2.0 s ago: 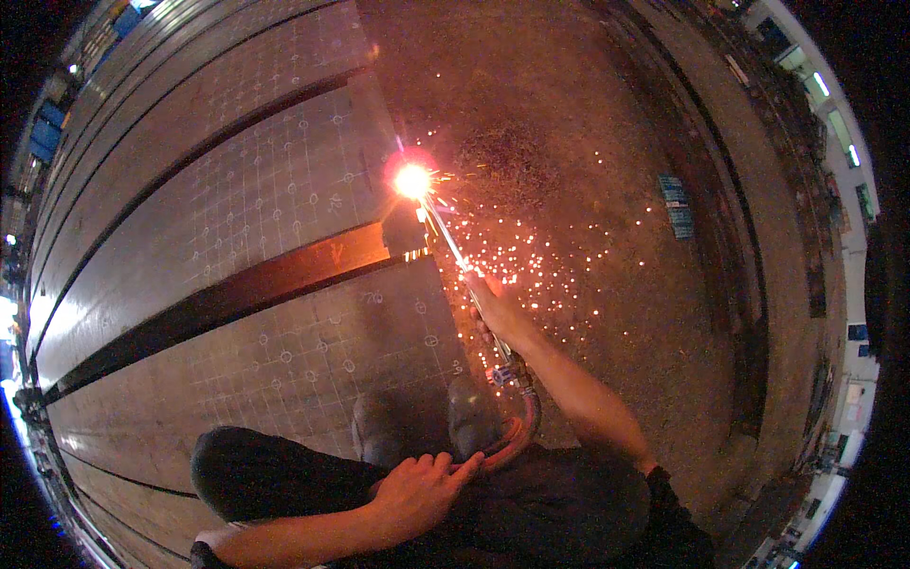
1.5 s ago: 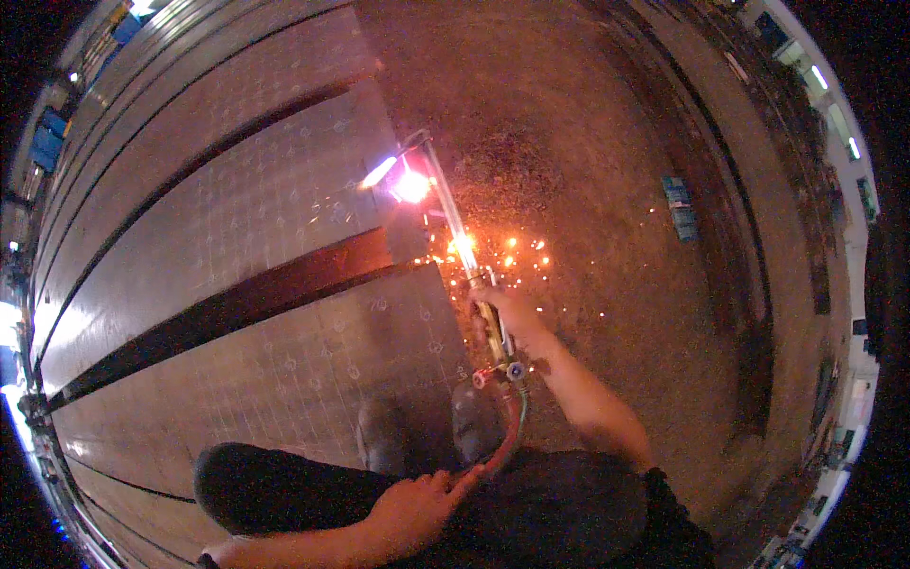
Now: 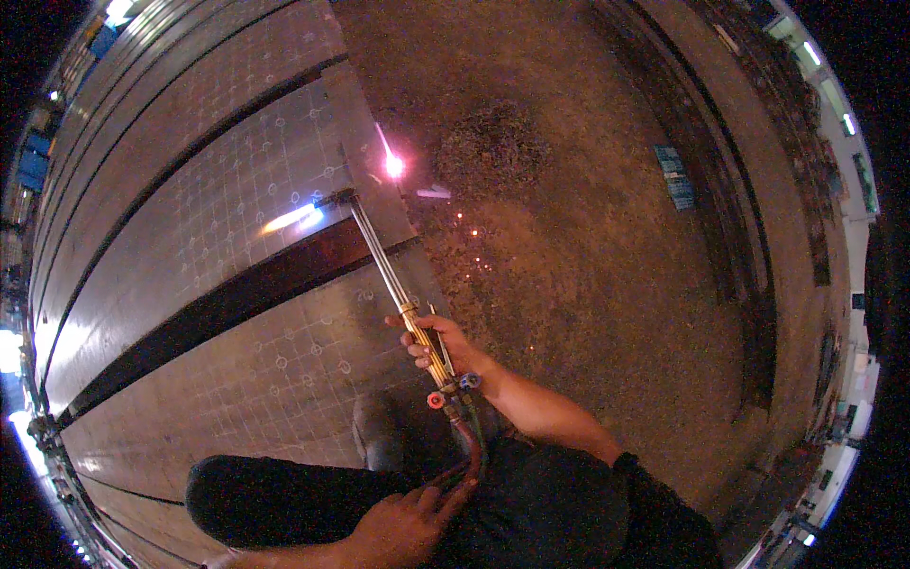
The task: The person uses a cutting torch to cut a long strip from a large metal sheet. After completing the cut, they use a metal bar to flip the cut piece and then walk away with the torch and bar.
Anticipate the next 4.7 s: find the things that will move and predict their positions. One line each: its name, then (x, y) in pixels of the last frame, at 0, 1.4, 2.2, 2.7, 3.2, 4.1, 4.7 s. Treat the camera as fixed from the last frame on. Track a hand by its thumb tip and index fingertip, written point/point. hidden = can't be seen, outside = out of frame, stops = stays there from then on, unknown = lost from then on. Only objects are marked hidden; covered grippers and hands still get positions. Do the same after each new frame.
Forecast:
gas cutting torch: (400, 299) (464, 274) (452, 290) (450, 288) (455, 287) stops
red twin gas hose: (472, 467) (497, 458) (490, 461) stops
left hand: (435, 526)/(477, 480) (430, 512)/(466, 479) stops
right hand: (419, 319)/(391, 321) (477, 283)/(468, 307) (453, 298)/(452, 302) (452, 296)/(454, 303) (454, 293)/(460, 302) (463, 296)/(463, 307) (459, 298)/(460, 310)

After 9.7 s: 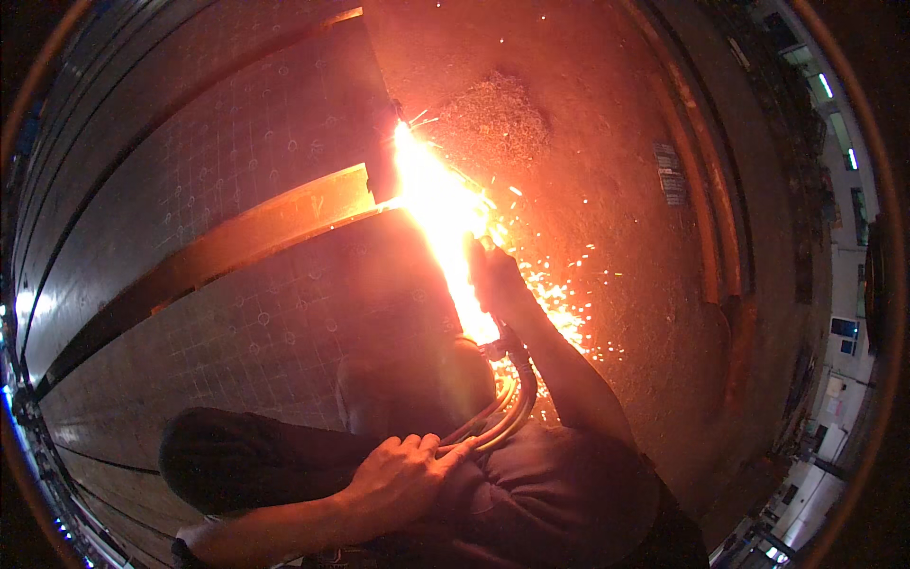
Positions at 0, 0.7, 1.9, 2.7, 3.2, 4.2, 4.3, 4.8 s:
gas cutting torch: (471, 239) (473, 241) (483, 253) (474, 245) (472, 241) (480, 246) (484, 247) (474, 242)
right hand: (468, 239)/(472, 260) (470, 248)/(473, 261) (470, 276)/(475, 286) (472, 241)/(485, 252) (462, 243)/(474, 260) (475, 254)/(483, 247) (477, 253)/(484, 246) (471, 249)/(474, 263)

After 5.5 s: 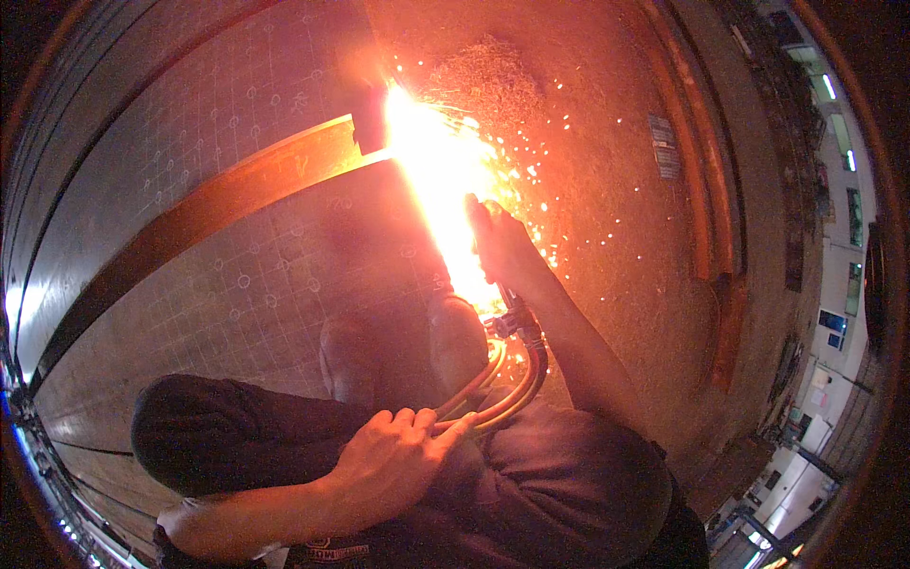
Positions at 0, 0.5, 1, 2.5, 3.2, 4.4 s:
gas cutting torch: (471, 199) (471, 198) (486, 227) (464, 200) (466, 203) (422, 120)
red twin gas hose: (519, 398) (521, 397) (522, 395) (522, 398) (522, 397) (495, 330)
left hand: (432, 451)/(467, 413) (433, 450)/(468, 411) (434, 447)/(468, 411) (429, 449)/(466, 411) (430, 448)/(467, 411) (414, 426)/(462, 371)
right hand: (466, 202)/(474, 221) (465, 202)/(473, 208) (470, 204)/(478, 221) (469, 201)/(473, 229) (469, 206)/(472, 230) (410, 132)/(422, 146)

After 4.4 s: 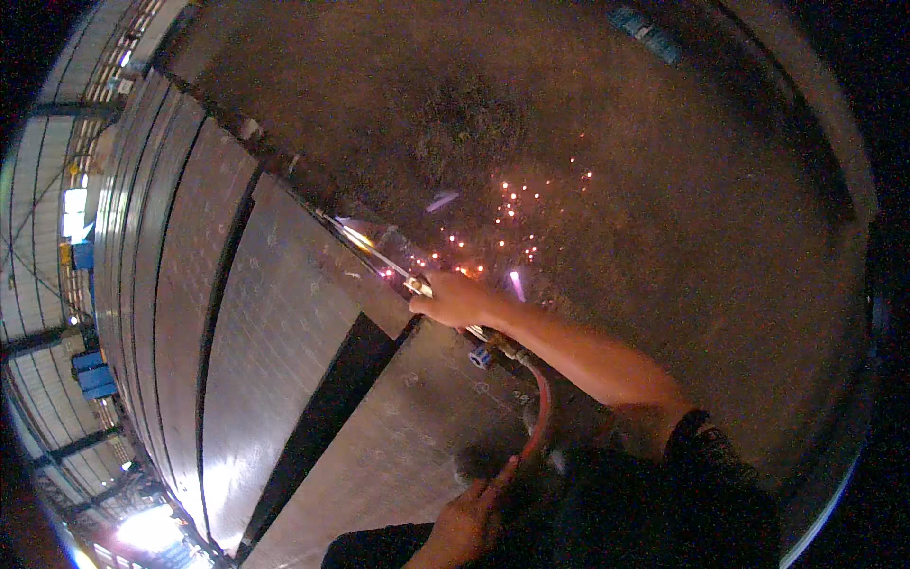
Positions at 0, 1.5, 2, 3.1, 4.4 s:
gas cutting torch: (417, 284) (396, 281) (448, 303) outside hidden
flat metal bar: (338, 259) (338, 259) (338, 259) (338, 259) (319, 249)
red twin gas hose: (540, 427) (550, 439) (589, 455) (566, 552) outside
left hand: (498, 510)/(516, 472) (494, 516)/(508, 474) (518, 532)/(545, 475) outside/(524, 541) (395, 305)/(401, 297)
right hand: (413, 308)/(433, 298) (411, 310)/(416, 277) (461, 338)/(459, 305) outside/(448, 261) unknown

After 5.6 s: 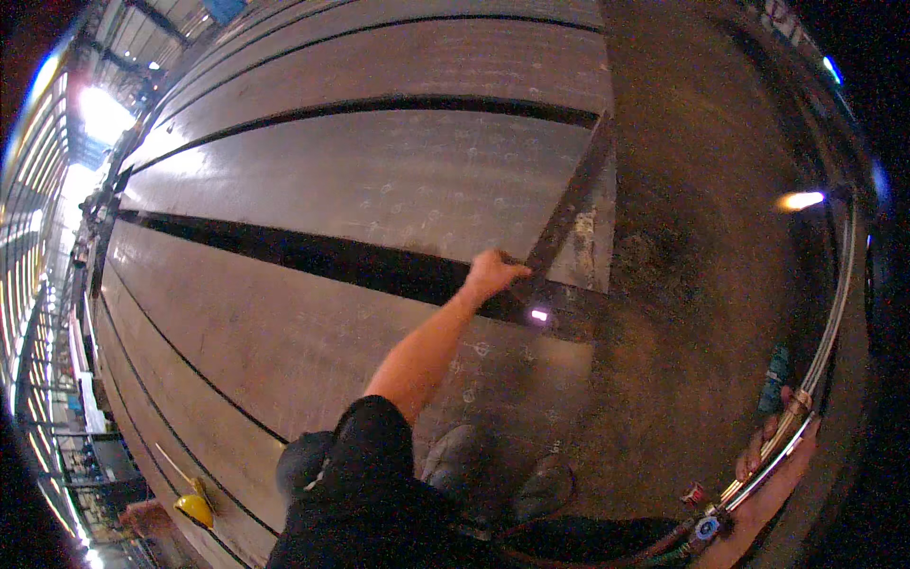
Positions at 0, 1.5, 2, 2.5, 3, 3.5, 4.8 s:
gas cutting torch: (820, 370) (783, 504) hidden hidden outside hidden hidden
flat metal bar: (563, 216) hidden hidden hidden hidden hidden outside
left hand: (527, 272)/(506, 268) outside unknown

